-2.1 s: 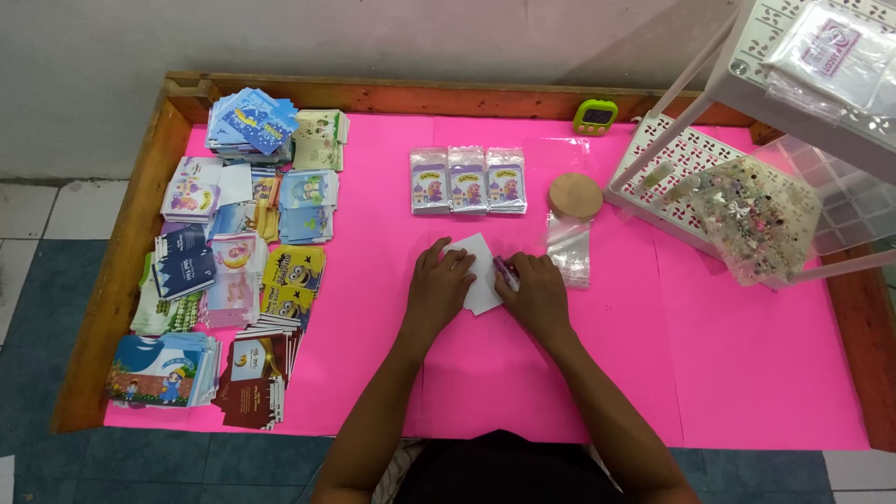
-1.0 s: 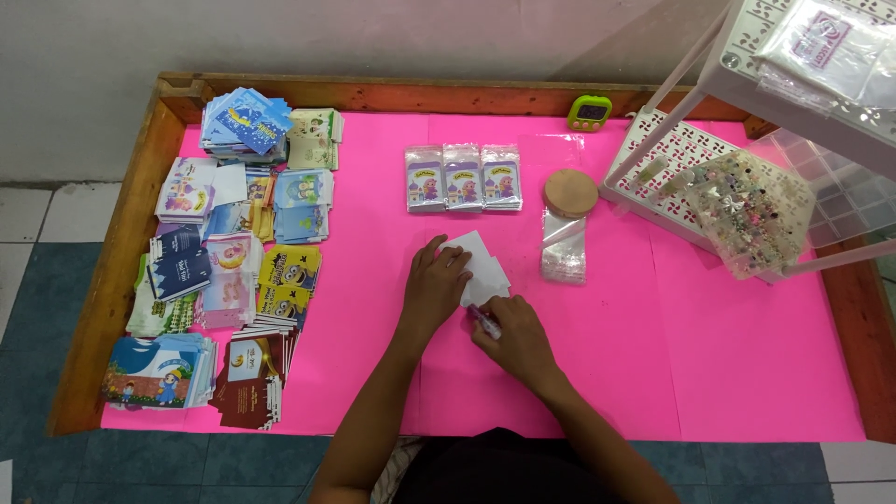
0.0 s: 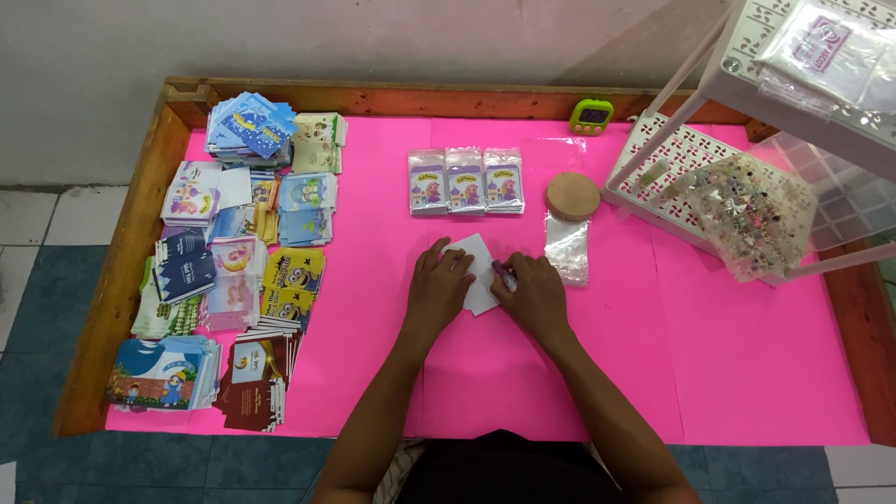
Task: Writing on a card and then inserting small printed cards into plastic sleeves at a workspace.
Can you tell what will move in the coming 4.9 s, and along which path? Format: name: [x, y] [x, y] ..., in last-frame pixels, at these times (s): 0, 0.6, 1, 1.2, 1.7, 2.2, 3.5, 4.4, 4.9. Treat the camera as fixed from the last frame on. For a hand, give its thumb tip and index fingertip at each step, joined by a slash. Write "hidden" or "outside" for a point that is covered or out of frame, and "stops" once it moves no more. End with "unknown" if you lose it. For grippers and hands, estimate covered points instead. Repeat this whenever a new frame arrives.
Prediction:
small purple glue stick: [505, 276] [496, 320] [491, 323] [515, 302] [513, 284] [577, 261] [614, 237] stops
left hand: [473, 275]/[471, 258] [473, 276]/[472, 259] [472, 276]/[472, 259] [473, 276]/[472, 260] [473, 277]/[473, 260] [473, 274]/[479, 259] [488, 302]/[483, 298] [471, 306]/[479, 287] [463, 311]/[478, 284]
right hand: [495, 277]/[508, 269] [489, 322]/[497, 310] [485, 324]/[494, 314] [506, 307]/[518, 297] [504, 287]/[517, 278] [561, 255]/[569, 242] [503, 313]/[507, 298] [485, 305]/[491, 320] [477, 309]/[492, 321]

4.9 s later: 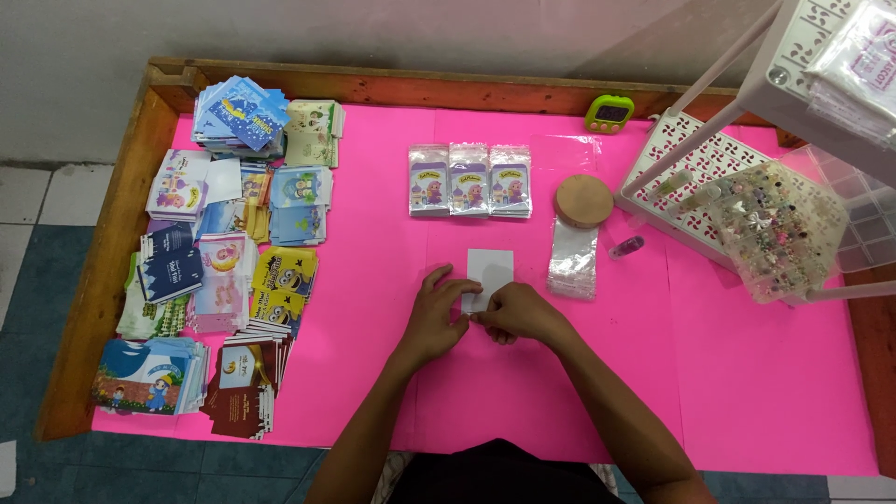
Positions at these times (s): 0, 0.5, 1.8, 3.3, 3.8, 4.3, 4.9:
folded card with white inside and purple cartoon print: [489, 281] [487, 283] [487, 283] [493, 284] [493, 288] [483, 305] [479, 306]
left hand: [463, 320]/[479, 292] [461, 319]/[478, 290] [460, 320]/[478, 290] [482, 326]/[485, 318] [498, 351]/[492, 316] [502, 334]/[500, 304] [493, 307]/[483, 279]
right hand: [478, 320]/[493, 331] [492, 321]/[505, 332] [478, 321]/[489, 331] [501, 322]/[512, 332] [526, 307]/[539, 316] [509, 298]/[505, 273] [504, 299]/[496, 279]

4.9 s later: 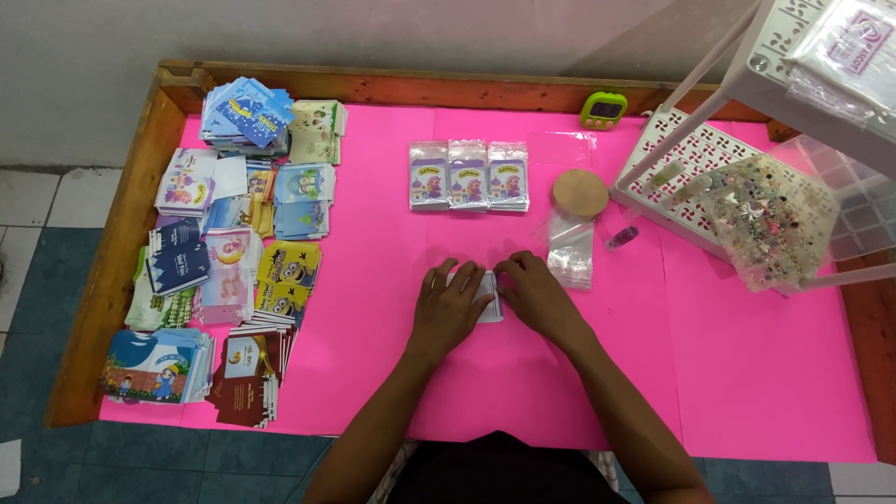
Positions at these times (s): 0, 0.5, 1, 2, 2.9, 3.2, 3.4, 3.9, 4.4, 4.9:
folded card with white inside and purple cartoon print: [477, 295] [476, 297] [458, 294] stops
left hand: [491, 295]/[482, 269] [492, 300]/[478, 275] [493, 305]/[479, 284] [496, 309]/[475, 292] [500, 309]/[482, 285] [497, 306]/[473, 279] [497, 305]/[480, 275] [490, 305]/[483, 285] stops
right hand: [502, 288]/[494, 269] [505, 291]/[494, 279] [502, 309]/[491, 283] [480, 283]/[490, 295] [505, 280]/[517, 297] [483, 280]/[494, 295] [486, 283]/[501, 297] [505, 288]/[518, 305] [488, 283]/[501, 299] [511, 296]/[525, 311]

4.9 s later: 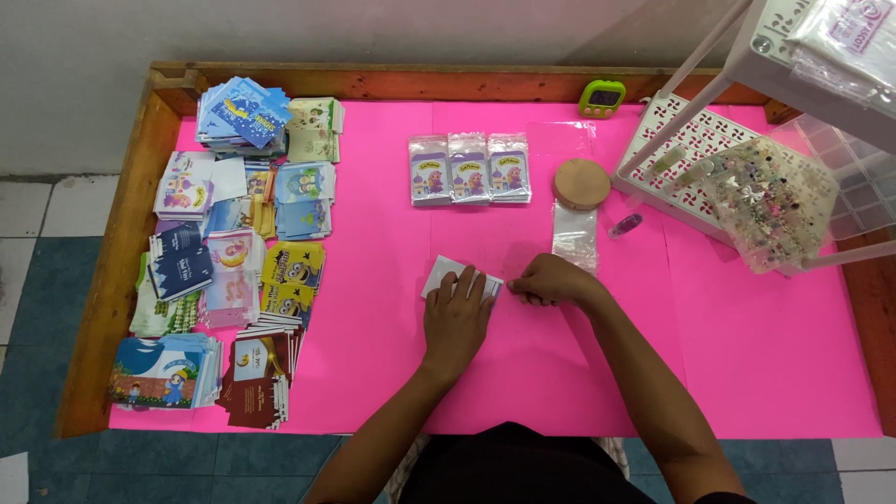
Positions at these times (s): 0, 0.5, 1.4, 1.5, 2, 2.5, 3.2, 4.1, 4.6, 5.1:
folded card with white inside and purple cartoon print: [461, 284] [457, 283] [464, 281] [471, 280] [485, 286] [485, 287] [485, 301] stops
left hand: [491, 298]/[483, 276] [492, 296]/[479, 269] [493, 299]/[489, 278] [495, 298]/[496, 281] [480, 295]/[472, 263] [481, 311]/[457, 253] [479, 307]/[476, 287] [482, 310]/[473, 300] [483, 312]/[477, 290] [482, 314]/[475, 288]
right hand: [514, 288]/[528, 301] [485, 275]/[499, 290] [518, 296]/[530, 314] [524, 291]/[534, 314] [507, 279]/[500, 250] [501, 289]/[494, 251] [497, 327]/[495, 294] [493, 286]/[501, 291] [512, 279]/[521, 283] [519, 285]/[528, 290]

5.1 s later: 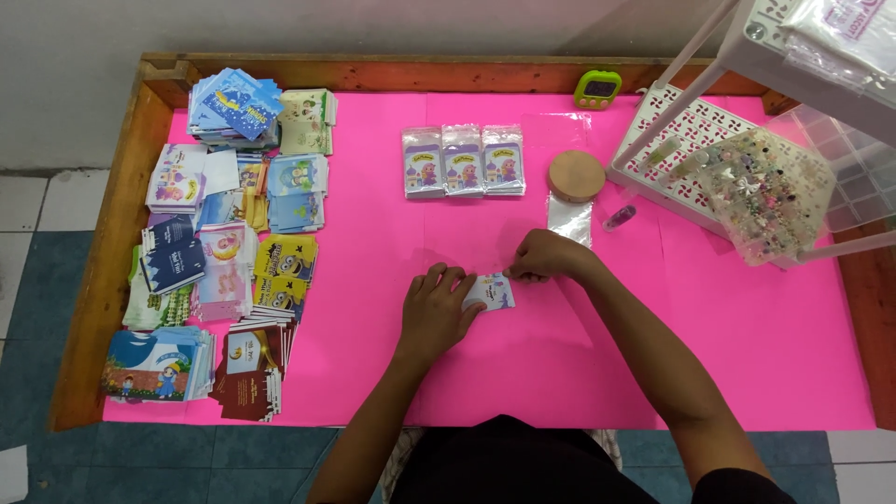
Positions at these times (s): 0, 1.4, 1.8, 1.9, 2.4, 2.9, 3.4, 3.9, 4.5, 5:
folded card with white inside and purple cartoon print: [486, 293] [479, 286] [481, 286] [482, 286] [480, 285] [478, 285] [470, 276] [479, 284] [493, 290] [496, 299]
left hand: [478, 305]/[471, 279] [470, 286]/[462, 274] [471, 292]/[465, 279] [475, 294]/[465, 279] [475, 296]/[463, 281] [463, 293]/[472, 276] [485, 296]/[475, 272] [465, 275]/[462, 256] [487, 266]/[483, 263] [489, 270]/[489, 271]
right hand: [515, 276]/[524, 281] [512, 284]/[502, 276] [473, 274]/[486, 282] [472, 273]/[483, 281] [507, 264]/[515, 271] [494, 306]/[502, 313] [516, 285]/[520, 290] [486, 289]/[492, 271] [500, 278]/[494, 272] [499, 277]/[497, 284]

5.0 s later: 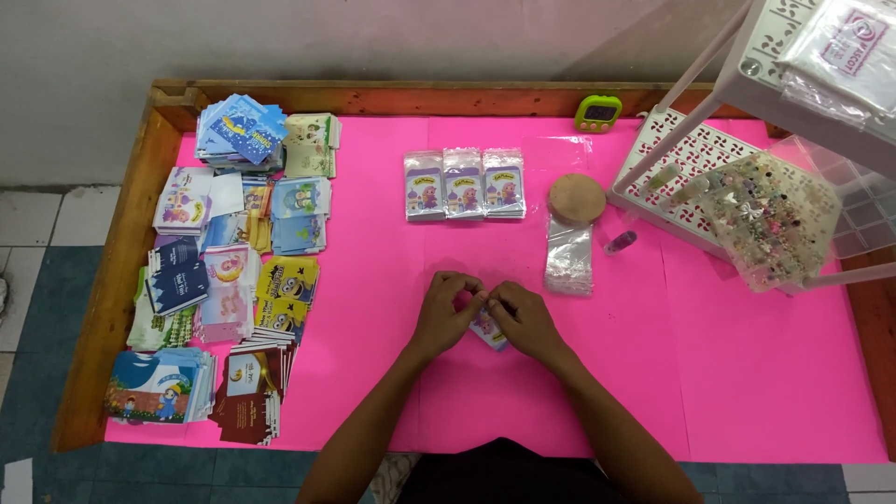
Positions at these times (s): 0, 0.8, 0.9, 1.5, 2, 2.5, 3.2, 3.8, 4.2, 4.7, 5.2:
folded card with white inside and purple cartoon print: [489, 325] [454, 284] [449, 277] [492, 277] [499, 278] [484, 270] [487, 287] stops
round wooden disc: [577, 199] [577, 199] [577, 199] [577, 199] [577, 199] [577, 199] [577, 199] [564, 204] [567, 203] [558, 203] [558, 203]
clear plastic sleeve: hidden hidden hidden hidden hidden hidden hidden [553, 256] [561, 249] [547, 245] [468, 291]
left hand: [483, 295]/[482, 296] [440, 268]/[438, 267] [427, 259]/[430, 261] [473, 284]/[469, 286] [481, 286]/[478, 291] [465, 279]/[460, 273] [465, 281]/[453, 262] [462, 280]/[456, 269] [463, 280]/[459, 271] [461, 278]/[476, 282] [451, 270]/[457, 260]
right hand: [492, 302]/[491, 310] [502, 300]/[504, 311] [500, 292]/[500, 295] [492, 298]/[500, 281] [489, 298]/[503, 278] [507, 284]/[521, 270] [558, 224]/[562, 220] [542, 235]/[558, 204] [571, 216]/[575, 210] [547, 248]/[548, 245] [511, 276]/[491, 264]

